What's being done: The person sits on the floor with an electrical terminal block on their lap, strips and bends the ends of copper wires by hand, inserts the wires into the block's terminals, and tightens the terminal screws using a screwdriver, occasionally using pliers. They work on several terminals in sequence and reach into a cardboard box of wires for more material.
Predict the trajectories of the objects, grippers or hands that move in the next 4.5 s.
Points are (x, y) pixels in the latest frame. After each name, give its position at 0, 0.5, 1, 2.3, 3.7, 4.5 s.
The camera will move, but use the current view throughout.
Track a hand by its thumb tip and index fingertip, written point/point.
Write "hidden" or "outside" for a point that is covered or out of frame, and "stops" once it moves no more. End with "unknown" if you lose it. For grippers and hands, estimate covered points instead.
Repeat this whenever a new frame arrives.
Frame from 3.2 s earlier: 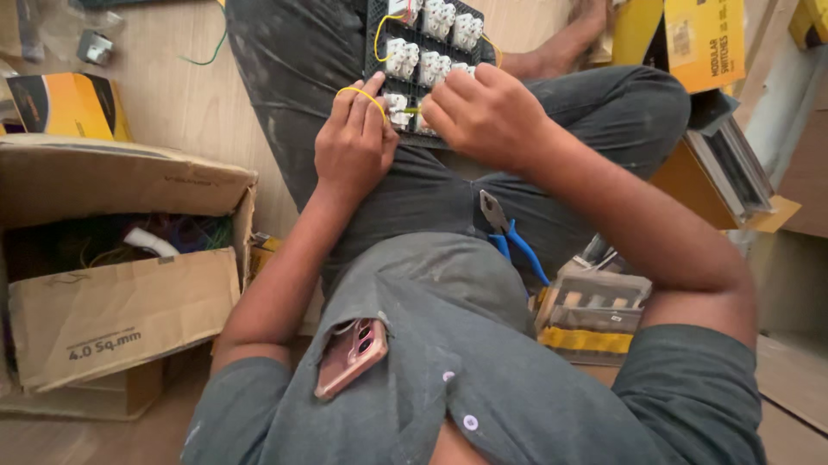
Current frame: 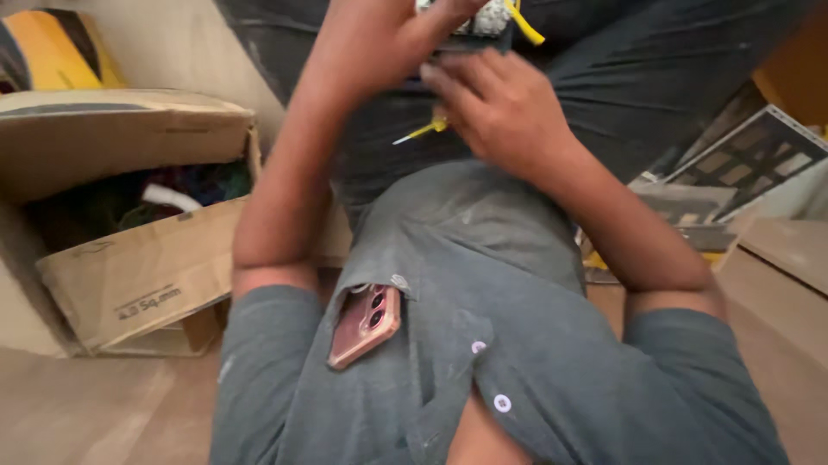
yellow screwdriver: (427, 128) (420, 166) stops
blue-handled pliers: (552, 155) (552, 155) (552, 155) (512, 40) (515, 42) (490, 19)
yellow copper wire: (524, 26) (524, 26) (524, 26) outside outside (443, 14)

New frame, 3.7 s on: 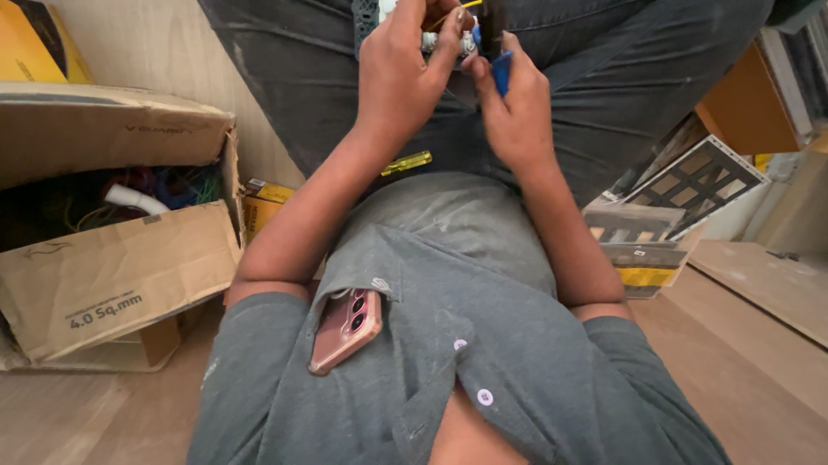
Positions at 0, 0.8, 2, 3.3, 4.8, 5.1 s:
blue-handled pliers: (497, 58) (472, 35) (474, 65) (520, 52) (517, 190) (517, 190)
yellow copper wire: (463, 8) (437, 22) (445, 48) (459, 58) (422, 91) (436, 92)
left hand: (455, 17)/(446, 9) (438, 28)/(435, 25) (460, 67)/(440, 56) (463, 56)/(436, 73) (414, 90)/(406, 89) (429, 91)/(422, 90)
right hand: (472, 58)/(478, 45) (466, 49)/(478, 4) (456, 65)/(462, 49) outside/(589, 6) (441, 98)/(447, 71) (442, 97)/(448, 100)

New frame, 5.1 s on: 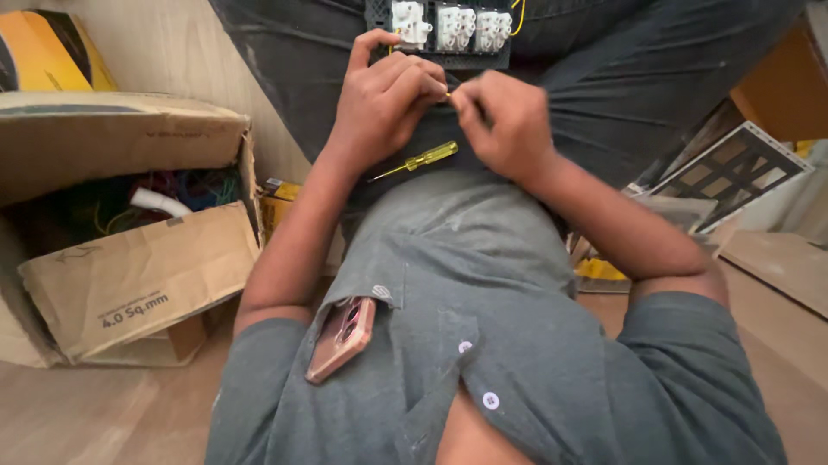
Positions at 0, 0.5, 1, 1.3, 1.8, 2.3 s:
right hand: (455, 97)/(461, 99) (459, 96)/(467, 90) (457, 101)/(469, 89) (467, 87)/(462, 101) (462, 85)/(469, 75) (460, 80)/(447, 74)

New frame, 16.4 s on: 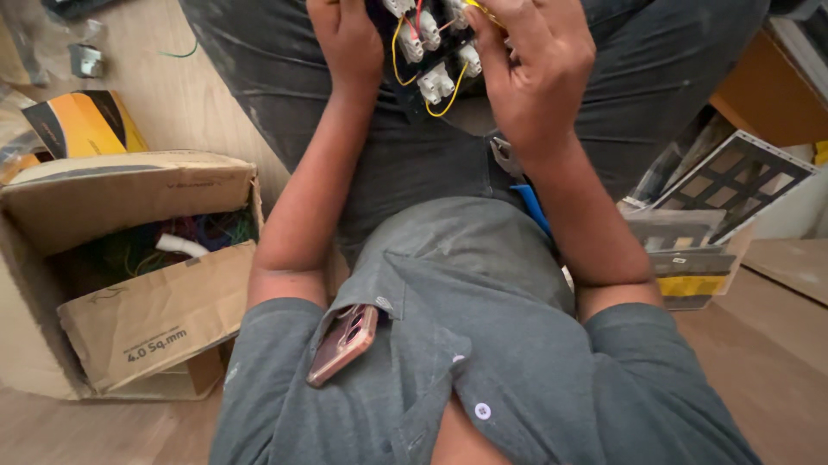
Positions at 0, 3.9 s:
left hand: outside (372, 2)/(374, 22)

